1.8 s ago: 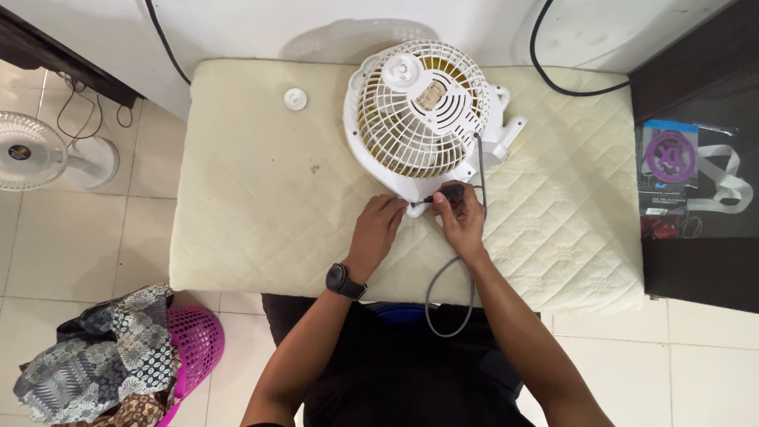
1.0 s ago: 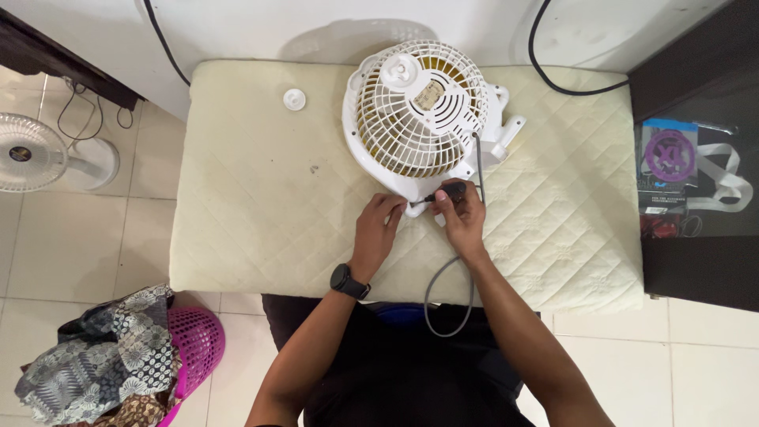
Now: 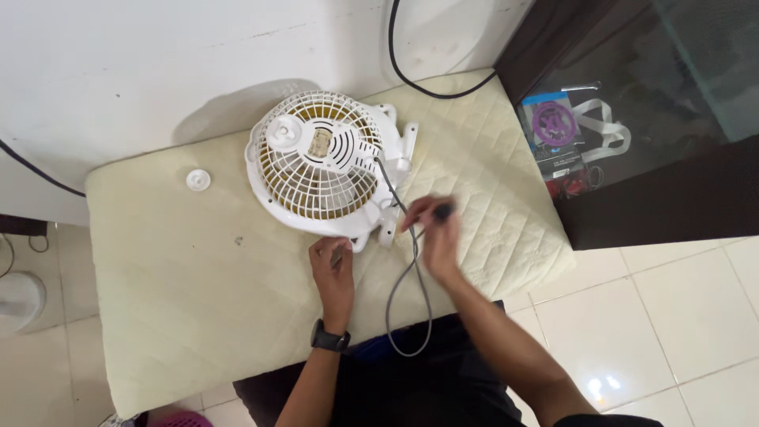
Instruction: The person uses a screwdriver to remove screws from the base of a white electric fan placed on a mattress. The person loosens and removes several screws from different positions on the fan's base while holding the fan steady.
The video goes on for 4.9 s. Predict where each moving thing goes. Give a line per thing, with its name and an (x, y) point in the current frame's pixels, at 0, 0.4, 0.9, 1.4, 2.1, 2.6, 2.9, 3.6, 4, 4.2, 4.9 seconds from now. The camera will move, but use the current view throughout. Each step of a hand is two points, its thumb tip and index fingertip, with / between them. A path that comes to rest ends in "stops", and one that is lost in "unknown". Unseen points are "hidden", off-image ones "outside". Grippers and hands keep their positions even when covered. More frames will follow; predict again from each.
white electric fan: (323, 166) (323, 164) (429, 140) (442, 136) (448, 135) (445, 139) stops
black-handled screwdriver: (436, 212) (427, 119) (534, 172) (557, 174) (424, 193) (412, 192) (409, 192) (405, 187) stops
left hand: (350, 246)/(346, 239) (351, 247)/(346, 240) (389, 204)/(385, 201) (392, 201)/(390, 193) (389, 201)/(390, 192) (387, 203)/(387, 195) (386, 204)/(386, 196) stops
right hand: (428, 212)/(428, 211) (415, 120)/(413, 124) (522, 168)/(523, 169) (544, 170)/(547, 168) (417, 199)/(423, 184) (407, 198)/(411, 183) (403, 197)/(408, 183) (398, 193)/(402, 175) (399, 192)/(404, 174) (399, 193)/(403, 174) (395, 193)/(390, 163)

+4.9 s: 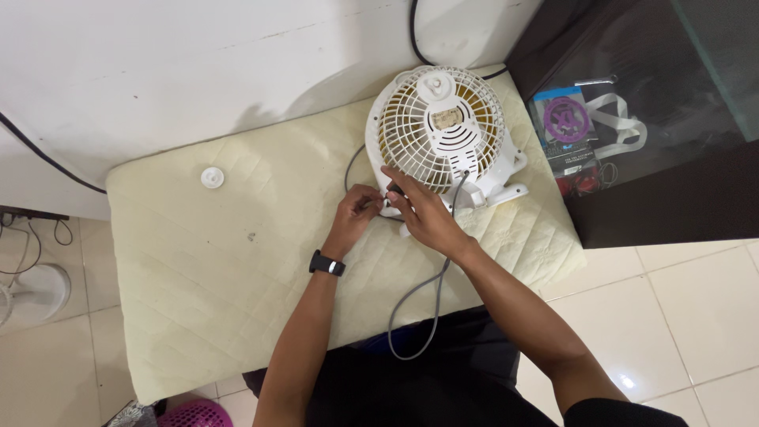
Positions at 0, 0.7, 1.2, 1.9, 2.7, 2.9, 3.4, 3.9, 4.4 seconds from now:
left hand: (380, 206)/(378, 196) (381, 205)/(377, 196) (381, 207)/(377, 197) (382, 207)/(379, 198) (384, 205)/(382, 197) (384, 207)/(382, 196) (381, 208)/(381, 198) (383, 206)/(379, 192) (387, 201)/(375, 181)
right hand: (389, 197)/(383, 167) (387, 196)/(381, 162) (403, 203)/(377, 173) (374, 208)/(378, 192) (383, 205)/(379, 184) (391, 211)/(370, 194) (367, 212)/(373, 190) (378, 205)/(386, 192) (406, 208)/(393, 195)

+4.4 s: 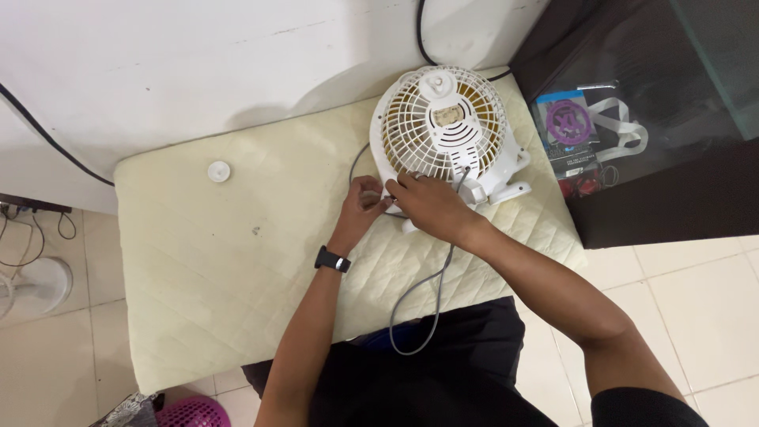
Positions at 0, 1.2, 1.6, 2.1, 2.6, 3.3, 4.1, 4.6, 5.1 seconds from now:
white electric fan: (441, 136) (446, 132) (444, 130) (443, 129) (443, 129) (447, 127) stops
black-handled screwdriver: (393, 197) (481, 208) (487, 206) (486, 204) (486, 201) hidden hidden (487, 201) hidden
left hand: (388, 201)/(377, 181) (465, 208)/(476, 212) (469, 205)/(481, 211) (470, 208)/(480, 210) (471, 212)/(477, 218) (477, 211)/(480, 201) (478, 207)/(482, 199) (479, 205)/(482, 200) (476, 206)/(476, 195)
right hand: (408, 206)/(396, 193) (502, 220)/(498, 213) (493, 207)/(500, 214) (495, 221)/(484, 210) (488, 208)/(498, 207) (501, 222)/(489, 203) (494, 215)/(488, 200) (487, 207)/(490, 206) (499, 213)/(495, 207)

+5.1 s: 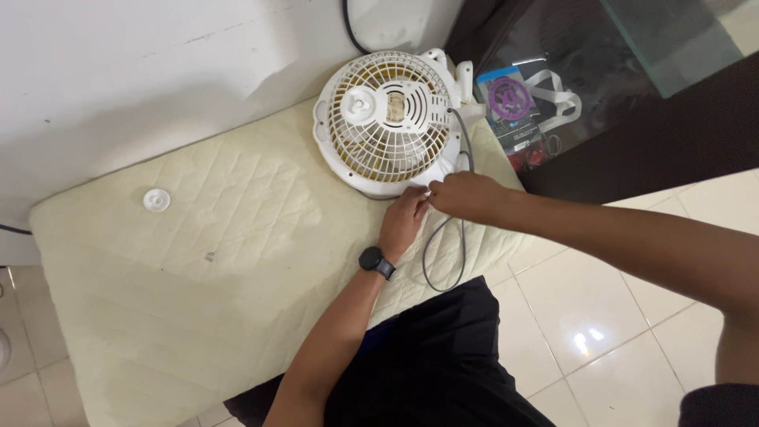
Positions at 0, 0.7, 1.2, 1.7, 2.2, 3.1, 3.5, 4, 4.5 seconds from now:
white electric fan: (389, 123) (385, 124) (385, 127) (378, 129) (352, 113) (350, 103) (347, 100) stops
black-handled screwdriver: hidden hidden (426, 205) (438, 212) (427, 194) (425, 185) (423, 183) stops
left hand: (428, 202)/(426, 191) (427, 203)/(426, 196) (302, 138)/(327, 140) (306, 137)/(318, 147) (285, 157)/(295, 149) (286, 161)/(285, 148) (284, 159)/(286, 145) (268, 153)/(285, 128) (269, 155)/(276, 131)
right hand: (451, 206)/(446, 200) (447, 199)/(428, 193) (444, 216)/(432, 209) (445, 230)/(439, 222) (423, 199)/(422, 194) (425, 193)/(428, 176) stops

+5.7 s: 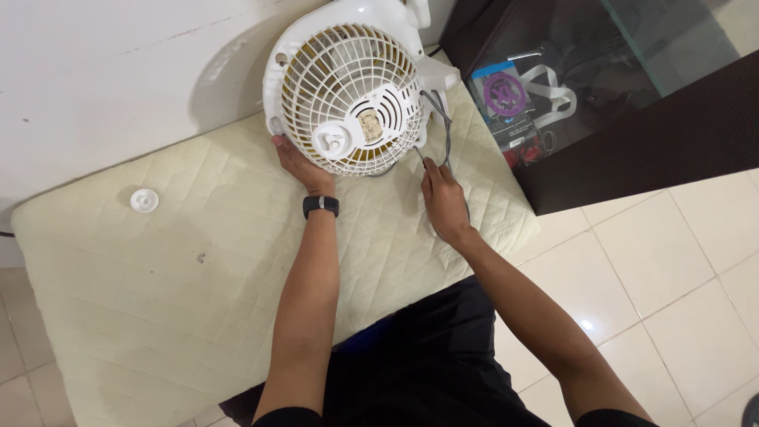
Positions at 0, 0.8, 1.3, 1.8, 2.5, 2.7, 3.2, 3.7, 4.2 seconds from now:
right hand: (426, 177)/(427, 159) (426, 174)/(426, 158) (424, 159)/(424, 153) (419, 152)/(416, 139) (422, 143)/(419, 144) (418, 147)/(414, 146) (434, 172)/(434, 153) (425, 167)/(425, 154) (423, 166)/(422, 153)

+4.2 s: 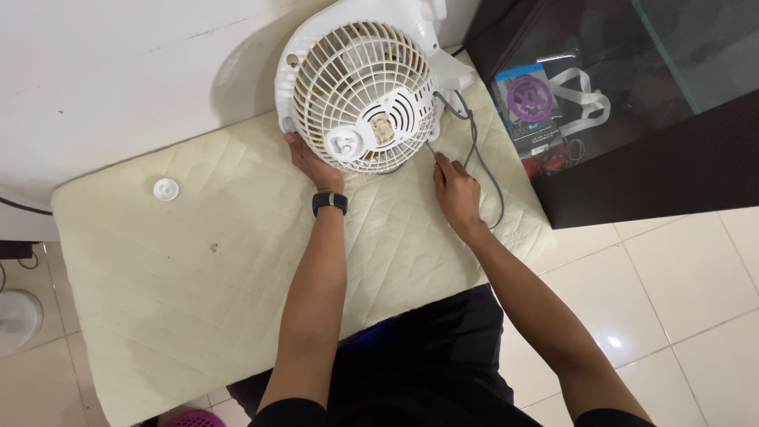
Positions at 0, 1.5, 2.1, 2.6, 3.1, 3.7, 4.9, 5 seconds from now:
black-handled screwdriver: (435, 159) (439, 146) (439, 142) (441, 153) (439, 155) (438, 156) (439, 139) (438, 146)
right hand: (438, 167)/(437, 154) (432, 148)/(429, 140) (433, 138)/(433, 138) (430, 150)/(447, 148) (441, 166)/(443, 148) (441, 168)/(442, 147) (430, 138)/(427, 138) (434, 136)/(430, 136)

